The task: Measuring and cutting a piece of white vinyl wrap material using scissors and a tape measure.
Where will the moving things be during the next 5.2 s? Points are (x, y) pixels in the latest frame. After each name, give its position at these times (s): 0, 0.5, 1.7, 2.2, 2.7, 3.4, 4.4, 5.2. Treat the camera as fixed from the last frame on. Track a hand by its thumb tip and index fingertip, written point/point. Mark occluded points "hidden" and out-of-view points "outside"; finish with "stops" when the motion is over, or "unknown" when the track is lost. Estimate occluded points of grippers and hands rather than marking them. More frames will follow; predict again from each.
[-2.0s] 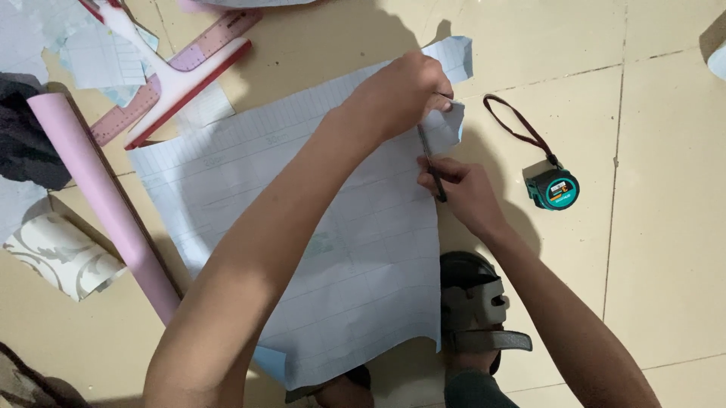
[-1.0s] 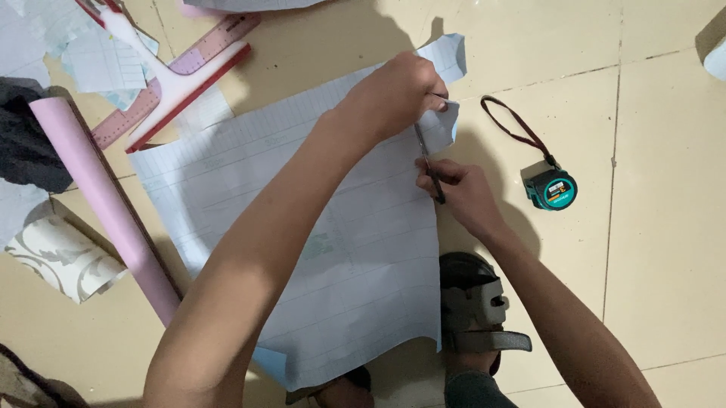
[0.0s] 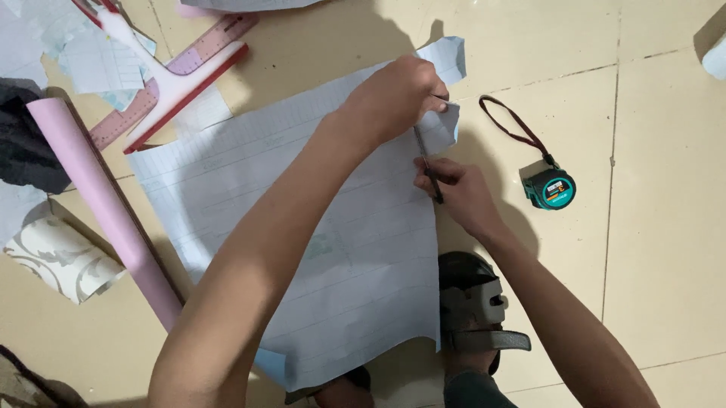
left hand: (436, 106)/(413, 99) (436, 108)/(410, 105) (424, 76)/(424, 72) (401, 178)/(388, 147) (401, 180)/(407, 156) stops
right hand: (417, 178)/(413, 167) (417, 175)/(414, 164) (419, 194)/(422, 183) (411, 183)/(418, 176) (407, 177)/(413, 174) stops

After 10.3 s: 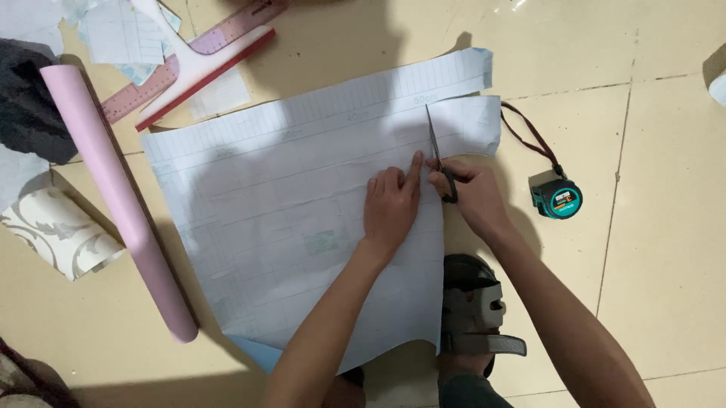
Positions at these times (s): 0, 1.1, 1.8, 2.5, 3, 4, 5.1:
right hand: (424, 169)/(427, 177) (425, 175)/(427, 182) (425, 171)/(428, 174) (421, 166)/(428, 183) (424, 164)/(427, 174) (419, 159)/(422, 161) (422, 174)/(428, 183)

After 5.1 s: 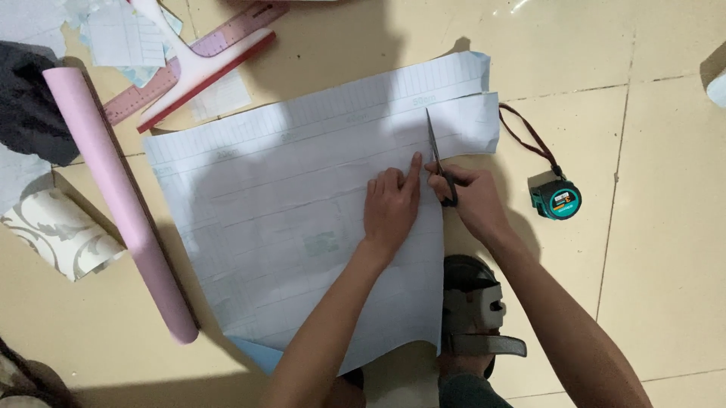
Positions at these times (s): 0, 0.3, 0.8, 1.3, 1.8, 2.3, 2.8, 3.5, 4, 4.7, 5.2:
right hand: (422, 175)/(428, 184) (422, 175)/(428, 188) (424, 171)/(427, 176) (421, 166)/(424, 166) (424, 173)/(426, 176) (424, 167)/(426, 171) (422, 165)/(430, 184) (423, 167)/(423, 175) (423, 164)/(425, 175) (422, 161)/(423, 164) (423, 159)/(422, 161)

